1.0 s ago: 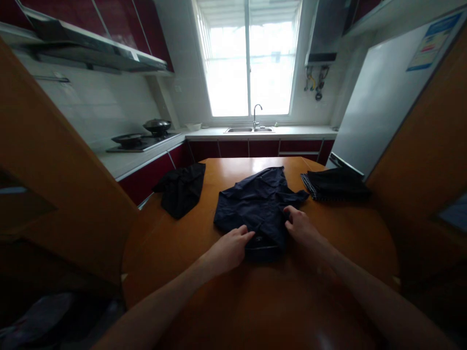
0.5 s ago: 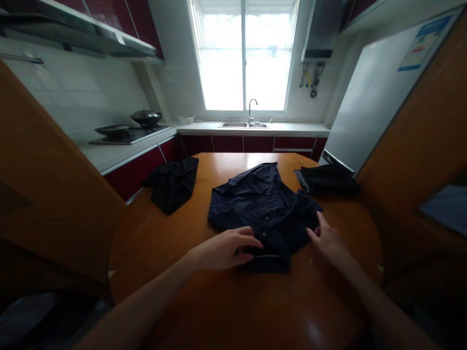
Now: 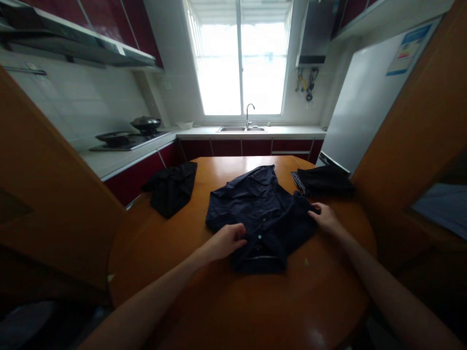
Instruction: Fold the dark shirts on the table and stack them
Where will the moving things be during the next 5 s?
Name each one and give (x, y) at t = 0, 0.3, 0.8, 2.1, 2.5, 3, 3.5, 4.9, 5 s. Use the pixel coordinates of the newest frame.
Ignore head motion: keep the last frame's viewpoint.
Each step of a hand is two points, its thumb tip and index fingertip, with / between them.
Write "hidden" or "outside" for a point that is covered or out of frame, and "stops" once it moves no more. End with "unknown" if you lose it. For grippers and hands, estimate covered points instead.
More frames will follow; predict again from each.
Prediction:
navy button-up shirt: (258, 214) (261, 212) (266, 216) (265, 229) (263, 236) (260, 230) (261, 231) (257, 235) (256, 235)
left hand: (245, 242)/(245, 239) (233, 246)/(228, 246) (239, 269)/(242, 271) (191, 229)/(190, 236) (160, 247)/(167, 248) (234, 256)/(243, 241) (236, 289)/(251, 266) (229, 203)/(232, 199) (226, 204)/(230, 200)
right hand: (309, 212)/(310, 206) (320, 211)/(316, 206) (327, 223)/(324, 215) (305, 236)/(300, 226) (311, 230)/(306, 221) (319, 212)/(320, 212) (325, 200)/(324, 199) (285, 181)/(283, 180) (283, 179)/(280, 177)

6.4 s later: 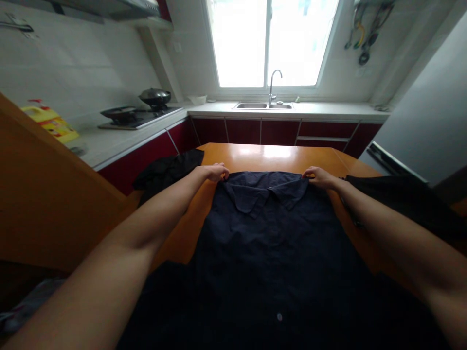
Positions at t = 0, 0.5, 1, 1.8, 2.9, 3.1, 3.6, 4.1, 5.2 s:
navy button-up shirt: (271, 257) (273, 258) (272, 256) (273, 255) (268, 252) (267, 254) (271, 252) (276, 250) (279, 249)
left hand: (223, 180)/(225, 179) (223, 183)/(227, 180) (235, 173)/(232, 174) (243, 175)/(246, 177) (265, 174)/(266, 166) (288, 172)/(288, 167) (319, 179)/(314, 178) (320, 173)/(315, 173) (320, 177)/(319, 175)
right hand: (306, 181)/(302, 179) (297, 179)/(292, 177) (283, 172)/(287, 169) (284, 173)/(280, 172) (314, 174)/(313, 175) (316, 173)/(314, 172) (339, 223)/(332, 219) (339, 250)/(329, 232) (367, 256)/(353, 253)

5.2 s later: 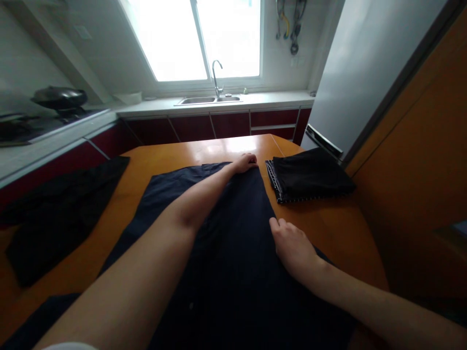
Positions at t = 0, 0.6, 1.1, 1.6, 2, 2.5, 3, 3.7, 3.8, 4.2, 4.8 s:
navy button-up shirt: (213, 249) (211, 250) (211, 251) (204, 255) (209, 254) (208, 256) (220, 250) (211, 250) (214, 251) stops
left hand: (257, 166)/(256, 164) (259, 178)/(262, 175) (263, 172)/(263, 163) (260, 183)/(250, 172) (239, 173)/(238, 163) (217, 177)/(223, 170) (206, 168)/(204, 168) (201, 200)/(204, 186) (195, 202)/(197, 188) (185, 181)/(186, 170) (204, 194)/(206, 181)
right hand: (282, 232)/(273, 232) (281, 230)/(279, 227) (255, 246)/(259, 220) (255, 246)/(259, 221) (255, 247)/(259, 223) (218, 217)/(220, 200) (212, 175)/(213, 168) (204, 188)/(201, 178) (203, 192)/(200, 182) (204, 192)/(201, 181) (222, 174)/(226, 165)

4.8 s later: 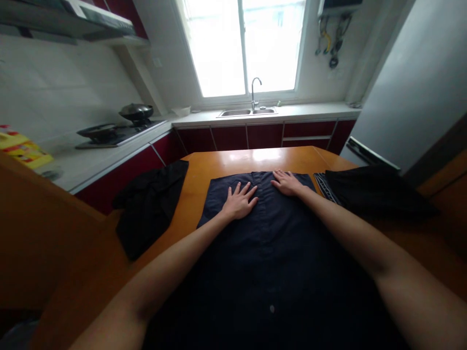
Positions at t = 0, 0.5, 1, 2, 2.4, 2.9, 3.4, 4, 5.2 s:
navy button-up shirt: (266, 255) (266, 255) (265, 254) (264, 255) (266, 259) (265, 267) (268, 280) (271, 293) (258, 285)
right hand: (272, 182)/(273, 173) (271, 195)/(273, 184) (259, 182)/(262, 174) (273, 204)/(278, 191) (282, 198)/(285, 185) (291, 230)/(298, 211) (316, 232)/(315, 214) (331, 257)/(327, 236) (266, 230)/(264, 210)

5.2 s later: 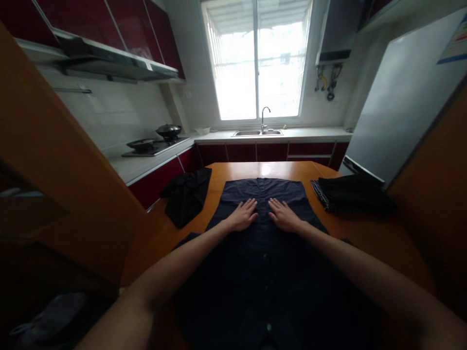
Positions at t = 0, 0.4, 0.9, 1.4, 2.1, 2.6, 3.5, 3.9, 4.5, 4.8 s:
navy button-up shirt: (264, 255) (263, 243) (263, 241) (265, 240) (264, 240) (263, 240) (262, 238) (261, 239) (264, 240) (265, 241)
left hand: (255, 214)/(254, 203) (243, 194)/(243, 187) (250, 186)/(251, 180) (261, 188)/(264, 181) (257, 189)/(259, 183) stops
right hand: (271, 214)/(270, 202) (285, 191)/(288, 184) (275, 183)/(276, 177) (261, 189)/(261, 181) (267, 180)/(268, 175) (259, 186)/(262, 181) (282, 182)/(284, 176) (283, 183)/(285, 178) (266, 181)/(268, 175) (264, 185)/(263, 180)

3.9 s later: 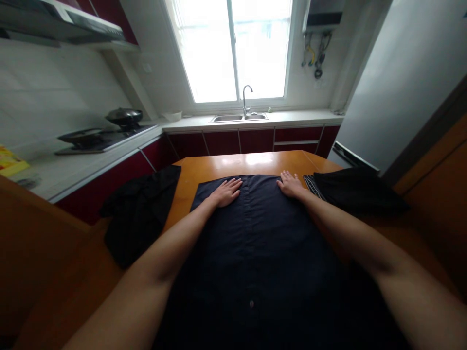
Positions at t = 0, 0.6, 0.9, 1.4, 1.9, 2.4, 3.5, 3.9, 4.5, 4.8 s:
navy button-up shirt: (250, 257) (253, 256) (255, 258) (256, 255) (255, 257) (254, 265) (255, 310) (254, 295) (250, 268) (250, 261)
right hand: (273, 183)/(275, 175) (252, 180)/(253, 172) (249, 187)/(248, 179) (244, 190)/(244, 180) (245, 190)/(244, 181) (246, 192)/(243, 181) (262, 268)/(260, 240) (261, 226)/(261, 209) (252, 198)/(252, 186) (251, 181)/(253, 173)

